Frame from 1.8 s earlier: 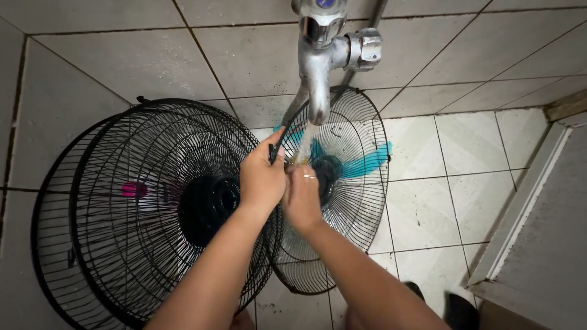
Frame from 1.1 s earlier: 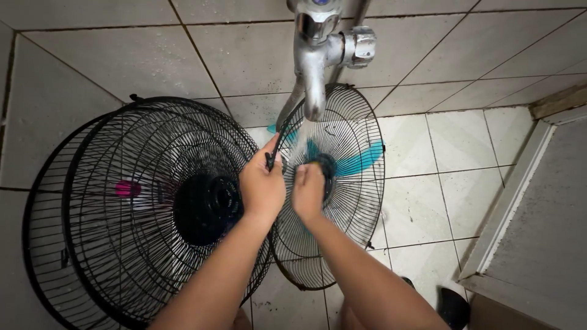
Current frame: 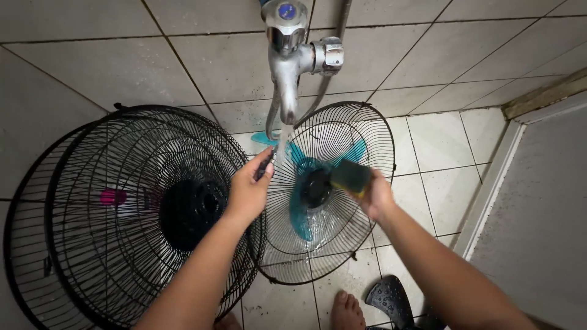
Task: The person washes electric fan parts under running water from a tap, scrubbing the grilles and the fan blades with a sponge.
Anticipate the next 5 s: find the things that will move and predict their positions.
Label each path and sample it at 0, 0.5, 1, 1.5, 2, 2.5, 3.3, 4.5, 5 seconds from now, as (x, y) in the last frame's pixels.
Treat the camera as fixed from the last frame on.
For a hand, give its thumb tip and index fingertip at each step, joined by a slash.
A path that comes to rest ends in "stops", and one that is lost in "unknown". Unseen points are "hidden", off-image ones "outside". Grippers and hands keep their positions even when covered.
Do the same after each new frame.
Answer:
black wire fan grille with round logo hub: (319, 191) (332, 191) (357, 190) (355, 192) (297, 198) (281, 227) (269, 221) (266, 216) (273, 213)
yellow and green sponge: (350, 178) (401, 230) (463, 177) (349, 136) (318, 107) (287, 156) (281, 204) (293, 149) (244, 165)
left hand: (275, 166)/(273, 149) (259, 167)/(262, 155) (270, 214)/(251, 205) (305, 193)/(302, 135) (245, 188)/(253, 152) (223, 243)/(212, 203) (214, 215)/(211, 178) (215, 234)/(217, 179) (217, 220)/(220, 170)
right hand: (370, 170)/(351, 169) (406, 213)/(410, 225) (459, 171)/(464, 163) (363, 140)/(336, 138) (312, 112)/(312, 99) (280, 158)/(282, 153) (287, 211)/(287, 204) (295, 158)/(296, 151) (247, 177)/(248, 177)

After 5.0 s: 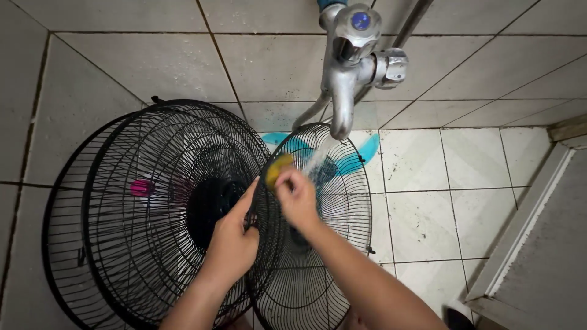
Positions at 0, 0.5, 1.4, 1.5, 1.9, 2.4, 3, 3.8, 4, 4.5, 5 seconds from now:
black wire fan grille with round logo hub: (309, 229) (311, 231) (320, 235) (322, 237) (314, 233) (321, 231) (309, 234) (310, 229) (303, 227) (312, 218) (312, 233)
yellow and green sponge: (279, 171) (327, 172) (301, 188) (295, 174) (346, 215) (332, 195) (318, 205) (341, 176) (315, 199) (324, 186) (338, 169)
left hand: (250, 231)/(258, 177) (256, 228)/(267, 176) (270, 239)/(280, 186) (272, 236)/(278, 186) (257, 224)/(261, 179) (265, 229)/(277, 182) (248, 229)/(256, 182) (248, 227)/(256, 180) (241, 222)/(252, 177) (250, 226)/(260, 177) (255, 235)/(266, 183)
right hand: (280, 184)/(281, 184) (316, 188)/(318, 187) (313, 176)/(317, 171) (305, 172)/(310, 164) (359, 205)/(359, 202) (330, 193)/(339, 191) (314, 219)/(316, 209) (339, 178)/(342, 172) (319, 214)/(318, 206) (317, 197)/(318, 189) (336, 175)/(335, 167)

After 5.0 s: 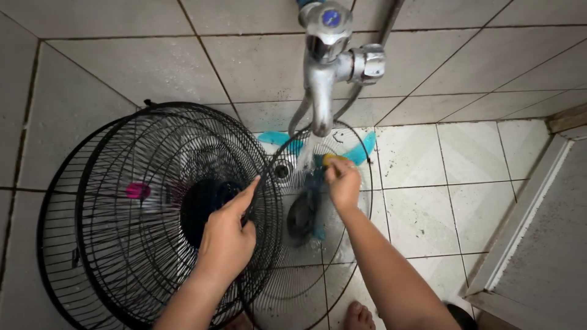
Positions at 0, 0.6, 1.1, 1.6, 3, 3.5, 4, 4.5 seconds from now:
black wire fan grille with round logo hub: (305, 222) (299, 218) (299, 219) (299, 219) (304, 219) (310, 214) (312, 207) (314, 209)
yellow and green sponge: (331, 162) (313, 186) (322, 181) (321, 183) (323, 189) (295, 179) (325, 174) (298, 185)
left hand: (249, 226)/(258, 175) (235, 211)/(241, 173) (237, 210)/(240, 171) (239, 210)/(239, 173) (254, 197)/(252, 170) (267, 195)/(264, 167) (263, 189)/(261, 163) (271, 189)/(269, 165)
right hand: (329, 168)/(329, 160) (308, 190)/(311, 186) (303, 200)/(305, 188) (305, 200)/(309, 197) (325, 190)/(328, 187) (297, 182)/(301, 176) (335, 171)/(330, 167) (302, 178)/(303, 174)

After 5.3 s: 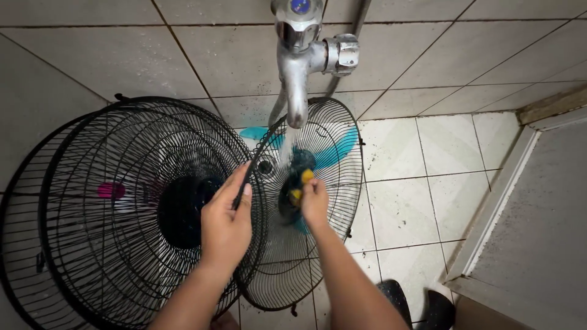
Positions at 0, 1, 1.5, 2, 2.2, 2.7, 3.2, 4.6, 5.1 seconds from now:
black wire fan grille with round logo hub: (298, 199) (294, 195) (296, 193) (298, 197) (297, 197) (296, 199) (294, 187) (295, 182) (294, 178)
yellow and green sponge: (302, 185) (297, 182) (251, 248) (275, 191) (279, 183) (292, 160) (322, 181) (293, 206) (282, 247)
left hand: (251, 187)/(247, 162) (247, 185)/(245, 160) (249, 180)/(243, 158) (253, 180)/(247, 159) (251, 180)/(243, 158) (250, 177)/(244, 157) (249, 174)/(242, 153) stops
right hand: (309, 183)/(308, 185) (307, 188)/(302, 183) (258, 220)/(248, 217) (283, 204)/(279, 200) (253, 219)/(241, 214) (313, 148)/(285, 139) (314, 180)/(330, 174) (300, 215)/(297, 210) (290, 248)/(286, 246)

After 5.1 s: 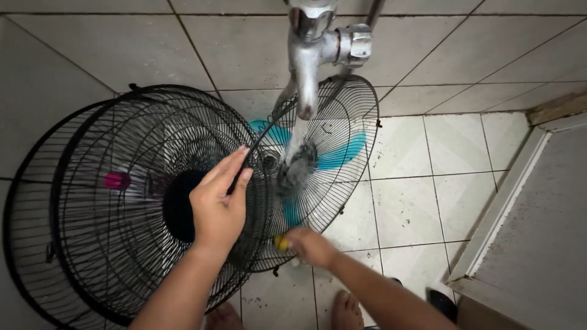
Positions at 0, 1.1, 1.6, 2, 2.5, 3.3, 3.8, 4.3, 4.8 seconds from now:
black wire fan grille with round logo hub: (299, 172) (297, 185) (295, 193) (298, 181) (292, 194) (287, 196) (303, 210) (328, 186) (329, 182)
yellow and green sponge: (283, 242) (297, 196) (295, 212) (307, 240) (297, 199) (328, 186) (285, 143) (285, 138) (277, 188)
left hand: (248, 169)/(243, 148) (250, 169)/(243, 147) (243, 172)/(235, 152) (249, 168)/(243, 145) (237, 189)/(239, 156) (235, 197)/(241, 149) (255, 190)/(256, 152) (277, 158)/(272, 139) (279, 144)/(274, 116)
right hand: (291, 243)/(286, 241) (295, 206)/(293, 201) (296, 225)/(290, 219) (316, 247)/(303, 242) (295, 203)/(301, 199) (327, 185)/(333, 181) (289, 142)/(292, 129) (292, 130)/(289, 128) (282, 165)/(268, 157)

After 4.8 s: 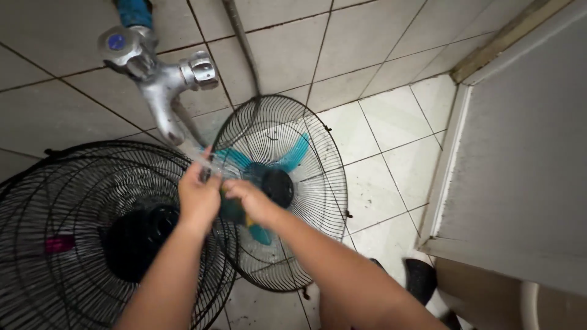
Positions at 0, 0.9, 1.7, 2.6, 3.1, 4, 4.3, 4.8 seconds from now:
black wire fan grille with round logo hub: (278, 191) (208, 275) (321, 214) (330, 235) (281, 213) (239, 232) (235, 251) (246, 245)
yellow and green sponge: (235, 210) (235, 168) (357, 201) (401, 126) (381, 123) (249, 176) (226, 151) (310, 178)
left hand: (220, 170)/(211, 147) (153, 285)/(135, 246) (253, 209)/(248, 183) (257, 177)/(250, 196) (191, 195)/(204, 216) (160, 213)/(159, 200) (162, 215)/(161, 208) (158, 218)/(167, 209)
right hand: (232, 188)/(220, 184) (233, 145)/(224, 154) (356, 197)/(338, 168) (382, 126)/(382, 132) (398, 104)/(377, 103) (246, 182)/(256, 173) (233, 157)/(236, 146) (308, 175)/(316, 177)

